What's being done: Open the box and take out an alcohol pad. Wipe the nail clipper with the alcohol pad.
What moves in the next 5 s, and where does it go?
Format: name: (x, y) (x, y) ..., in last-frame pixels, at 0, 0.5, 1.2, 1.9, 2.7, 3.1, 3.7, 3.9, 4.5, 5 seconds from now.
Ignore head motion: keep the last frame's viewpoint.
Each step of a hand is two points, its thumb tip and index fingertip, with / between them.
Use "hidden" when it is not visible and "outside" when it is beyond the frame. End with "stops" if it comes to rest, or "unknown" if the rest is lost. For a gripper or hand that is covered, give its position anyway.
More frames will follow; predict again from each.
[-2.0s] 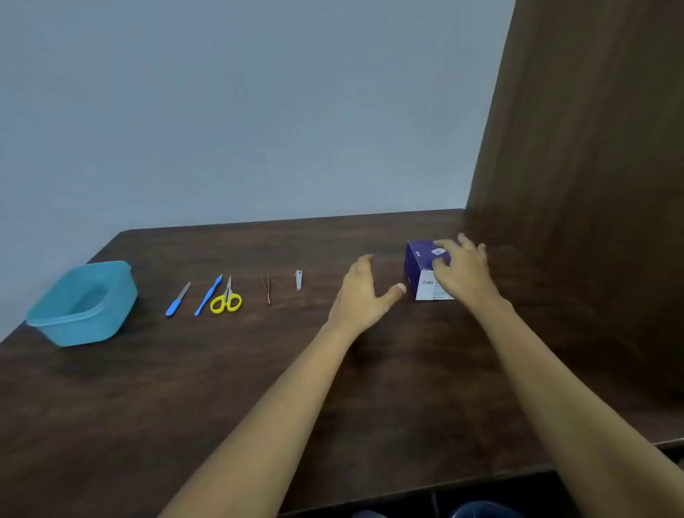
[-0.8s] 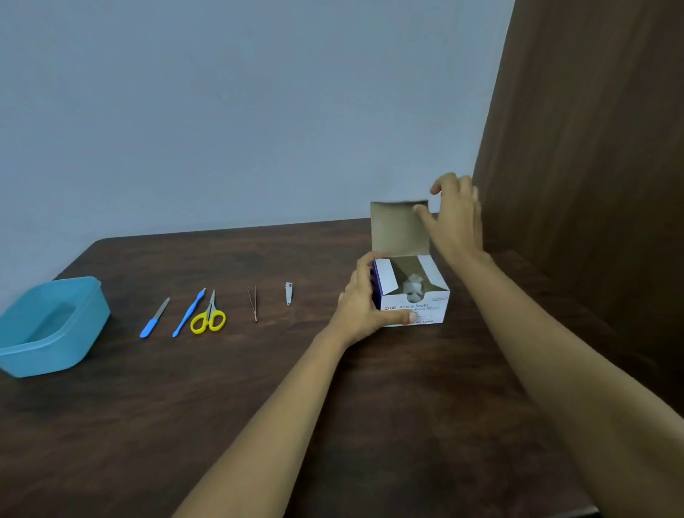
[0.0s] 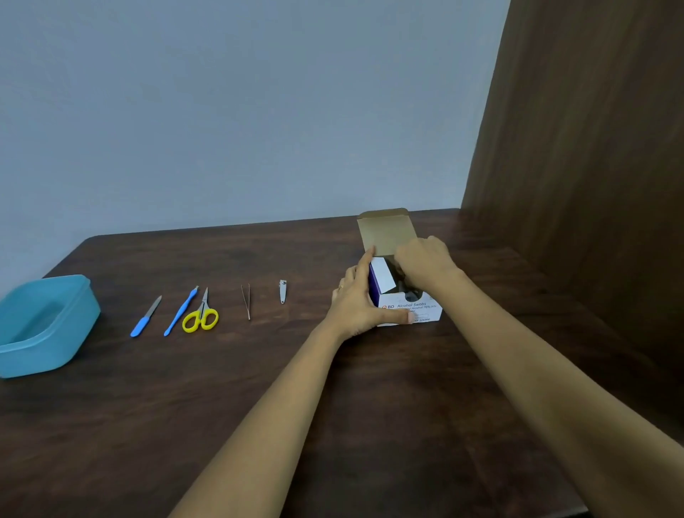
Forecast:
small white alcohol pad: hidden hidden (406, 243) (407, 244) (313, 268) (314, 294) (332, 285) (319, 287) (293, 305) (306, 298)
silver nail clipper: (283, 290) (283, 290) (283, 290) (283, 290) (283, 287) (284, 286) (295, 281) (290, 291) (282, 298) (288, 302)
left hand: (413, 314)/(372, 245) (413, 316)/(373, 245) (418, 307)/(371, 243) (403, 244)/(397, 255) (277, 281)/(263, 285) (290, 289)/(274, 290) (288, 280)/(303, 296) (281, 296)/(300, 307) (281, 306)/(284, 306) (281, 310)/(287, 311)
right hand: (409, 264)/(407, 264) (405, 267)/(406, 266) (412, 242)/(412, 246) (406, 246)/(409, 243) (322, 268)/(319, 266) (321, 295)/(318, 289) (332, 286)/(335, 281) (319, 289)/(321, 282) (280, 308)/(285, 295) (302, 300)/(298, 295)

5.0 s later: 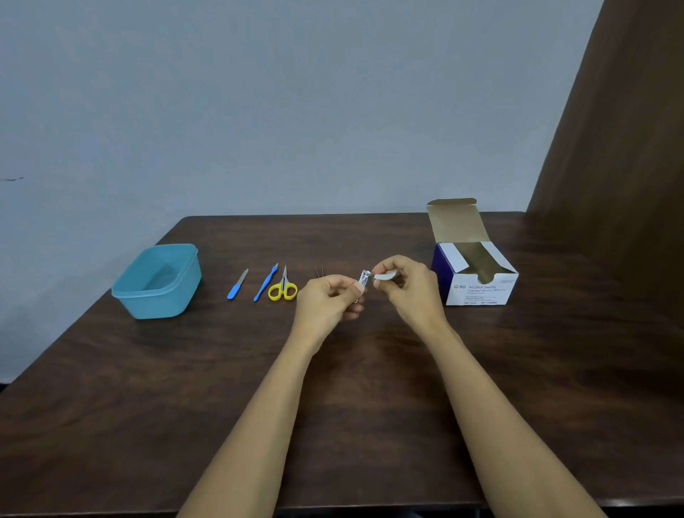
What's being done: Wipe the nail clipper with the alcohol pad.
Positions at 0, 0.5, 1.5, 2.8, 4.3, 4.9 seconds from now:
silver nail clipper: (364, 280) (364, 295) (371, 286) (373, 287) stops
left hand: (358, 286)/(362, 288) (358, 305)/(365, 305) (364, 294)/(366, 295) (369, 293)/(372, 298) stops

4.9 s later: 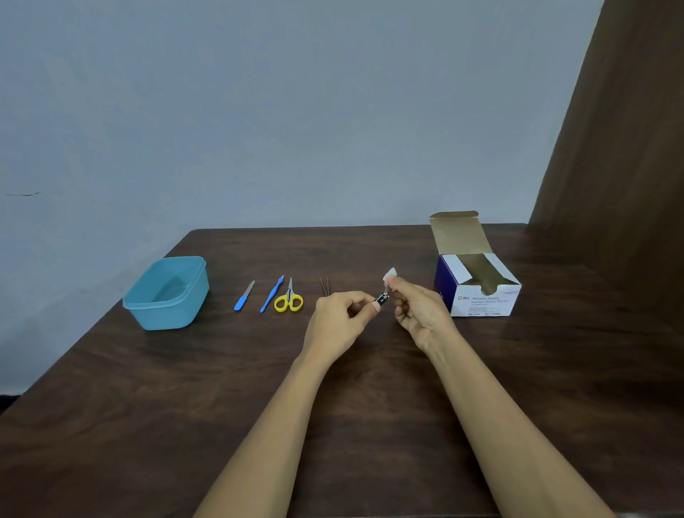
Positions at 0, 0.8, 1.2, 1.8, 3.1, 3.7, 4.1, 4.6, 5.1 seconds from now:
small white alcohol pad: (389, 276) (373, 286) (370, 287) (377, 286) (372, 284) (373, 288) (376, 287) (375, 287) (381, 287)
silver nail clipper: (382, 298) (372, 295) (367, 290) (370, 288) stops
left hand: (376, 301)/(380, 305) (371, 300)/(372, 307) (368, 298)/(370, 306) (367, 295)/(370, 299) (370, 296)/(371, 307) (370, 296)/(369, 301) (367, 299)/(366, 297) (367, 300)/(365, 300) (372, 302)/(371, 301)
right hand: (385, 279)/(384, 284) (372, 291)/(374, 287) (372, 291)/(372, 286) (379, 289)/(376, 288) (371, 289)/(369, 289) (369, 293)/(368, 291) (369, 289)/(369, 291) (372, 291)/(372, 287) (375, 289)/(373, 290)

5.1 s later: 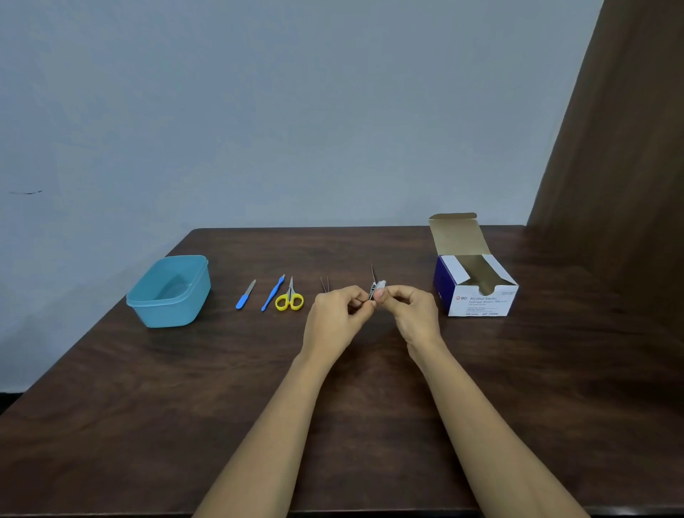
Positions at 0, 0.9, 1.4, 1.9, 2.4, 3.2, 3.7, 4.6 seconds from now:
right hand: (374, 289)/(373, 289) (377, 287)/(373, 287) (371, 284)/(372, 282) (371, 280)/(371, 284) (372, 287)/(371, 282) (375, 285)/(376, 274) (378, 282)/(376, 276) (377, 288)/(378, 292)

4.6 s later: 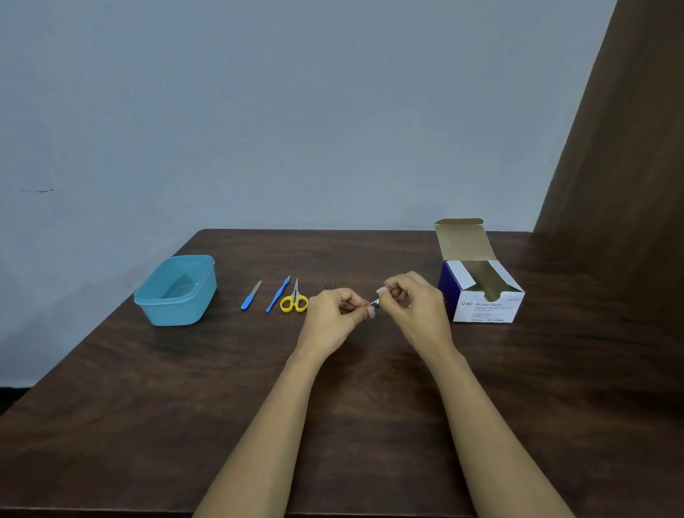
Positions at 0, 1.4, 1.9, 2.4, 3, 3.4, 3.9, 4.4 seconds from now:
small white alcohol pad: (382, 292) (382, 282) (399, 274) (409, 275) (369, 290) (375, 282) stops
silver nail clipper: (374, 303) (375, 295) (383, 290) (386, 295) (373, 281) (371, 287) stops
left hand: (374, 311)/(371, 310) (377, 303)/(372, 302) (379, 301)/(375, 300) (380, 302)/(378, 301) (369, 298)/(364, 296) stops
right hand: (382, 291)/(383, 296) (383, 279)/(381, 282) (395, 275)/(394, 269) (406, 272)/(403, 274) (374, 290)/(374, 282) (385, 285)/(382, 276) (378, 289)/(376, 278) (380, 290)/(376, 284)

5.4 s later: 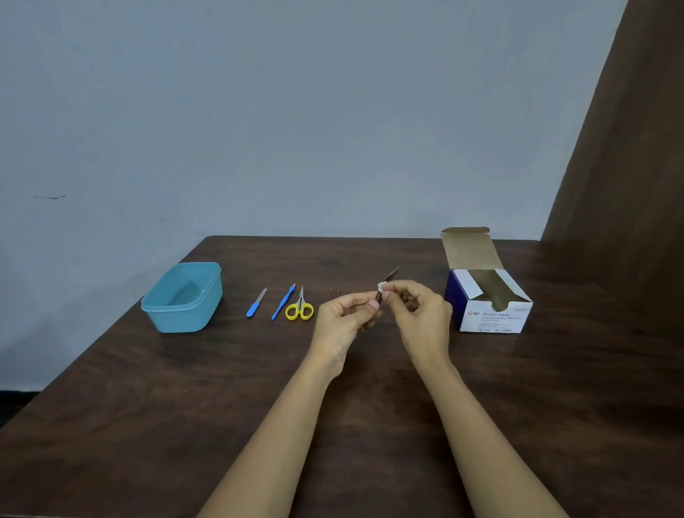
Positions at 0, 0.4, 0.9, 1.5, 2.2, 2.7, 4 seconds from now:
small white alcohol pad: (382, 286) (380, 288) (372, 294) (373, 292) (373, 290) (373, 291) (369, 299)
silver nail clipper: (381, 292) (380, 291) (378, 282) (377, 279) (378, 276) (377, 276) (378, 284)
left hand: (377, 305)/(380, 295) (375, 303)/(379, 296) (376, 299)/(376, 293) (375, 295)/(378, 289) (375, 301)/(378, 284) (375, 300)/(377, 286) (370, 300)/(373, 309)
right hand: (386, 293)/(383, 284) (383, 294)/(379, 285) (379, 298)/(374, 290) (379, 297)/(375, 289) (377, 297)/(374, 288) (378, 296)/(372, 288) (378, 302)/(367, 297)

